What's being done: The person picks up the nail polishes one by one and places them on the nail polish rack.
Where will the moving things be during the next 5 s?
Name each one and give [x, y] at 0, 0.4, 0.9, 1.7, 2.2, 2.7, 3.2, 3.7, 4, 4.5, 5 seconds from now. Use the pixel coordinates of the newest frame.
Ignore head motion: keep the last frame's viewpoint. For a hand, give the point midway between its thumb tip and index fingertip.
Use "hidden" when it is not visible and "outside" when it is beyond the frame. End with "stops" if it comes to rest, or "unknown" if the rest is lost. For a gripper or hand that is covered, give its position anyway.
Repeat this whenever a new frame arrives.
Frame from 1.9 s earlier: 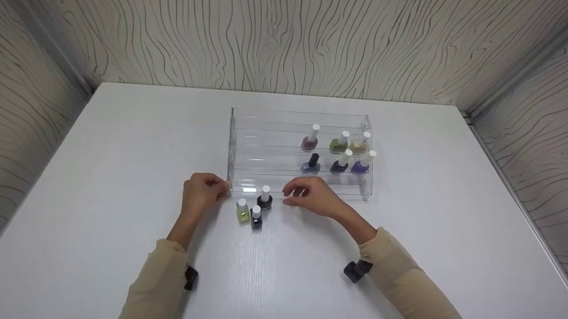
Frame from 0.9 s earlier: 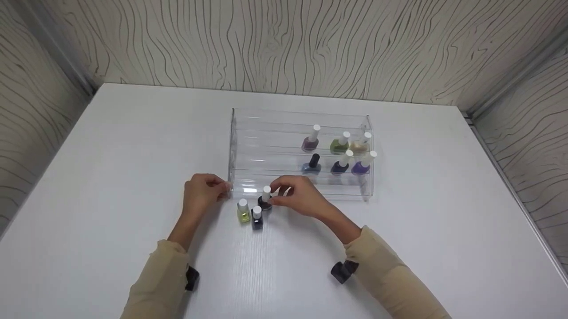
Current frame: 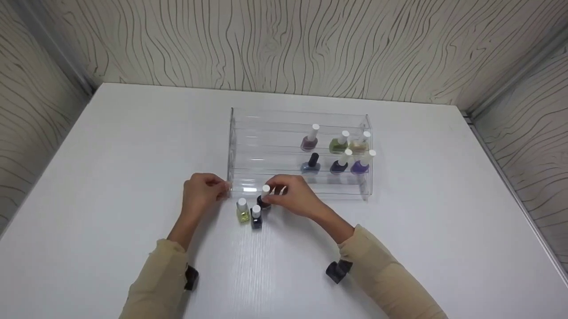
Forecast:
dark brown nail polish with white cap: [264, 198] [264, 198] [267, 199] [288, 184] [308, 177] [313, 179] [313, 182] stops
right hand: [271, 203] [271, 203] [271, 203] [296, 190] [314, 182] [321, 184] [320, 187] stops

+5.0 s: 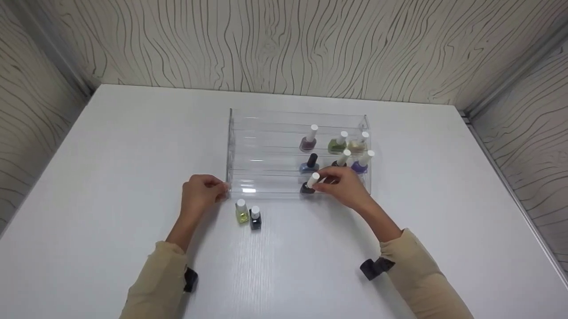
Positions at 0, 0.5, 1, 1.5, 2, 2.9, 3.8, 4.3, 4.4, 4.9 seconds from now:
right hand: [321, 191] [323, 190] [325, 197] [318, 207] [297, 217] [266, 216] [264, 222] stops

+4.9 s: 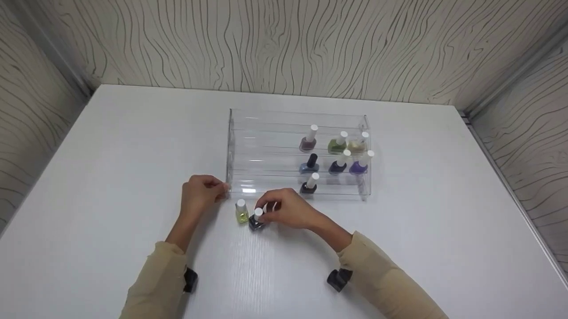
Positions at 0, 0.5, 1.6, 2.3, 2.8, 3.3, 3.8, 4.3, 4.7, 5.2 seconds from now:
dark navy nail polish with white cap: [257, 220] [261, 214] [301, 181] [335, 167] [341, 171] [344, 181] [343, 183] [339, 186] stops
right hand: [264, 223] [269, 218] [311, 184] [345, 170] [350, 175] [354, 184] [352, 187] [349, 190] stops

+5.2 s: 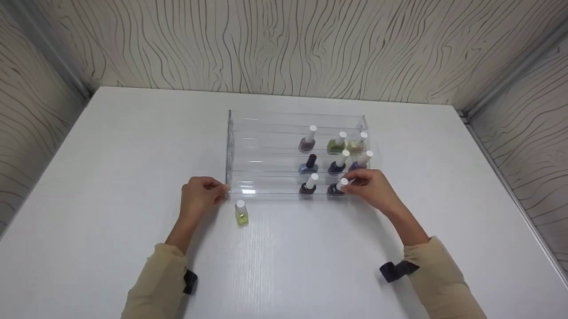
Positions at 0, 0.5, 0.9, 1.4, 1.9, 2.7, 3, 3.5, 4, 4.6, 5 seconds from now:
right hand: [348, 193] [349, 190] [347, 185] [336, 179] [317, 176] [278, 196] [268, 206] [257, 209] [247, 212] [257, 215] [260, 215]

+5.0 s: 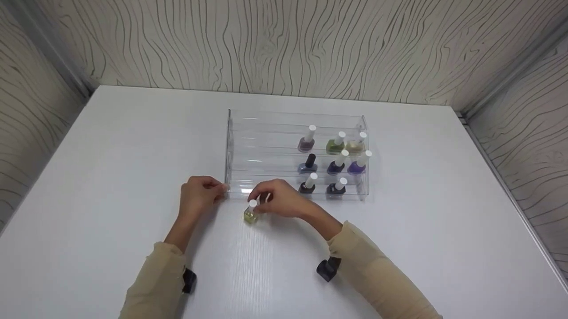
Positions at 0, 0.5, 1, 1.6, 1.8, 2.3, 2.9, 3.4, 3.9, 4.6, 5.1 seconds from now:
yellow nail polish with white cap: [251, 213] [253, 213] [260, 200] [301, 179] [310, 175] [336, 171] [360, 171] [362, 176] [359, 183] [356, 187] [355, 188]
right hand: [259, 214] [260, 214] [267, 204] [309, 182] [320, 179] [347, 173] [369, 174] [371, 178] [369, 185] [365, 190] [365, 192]

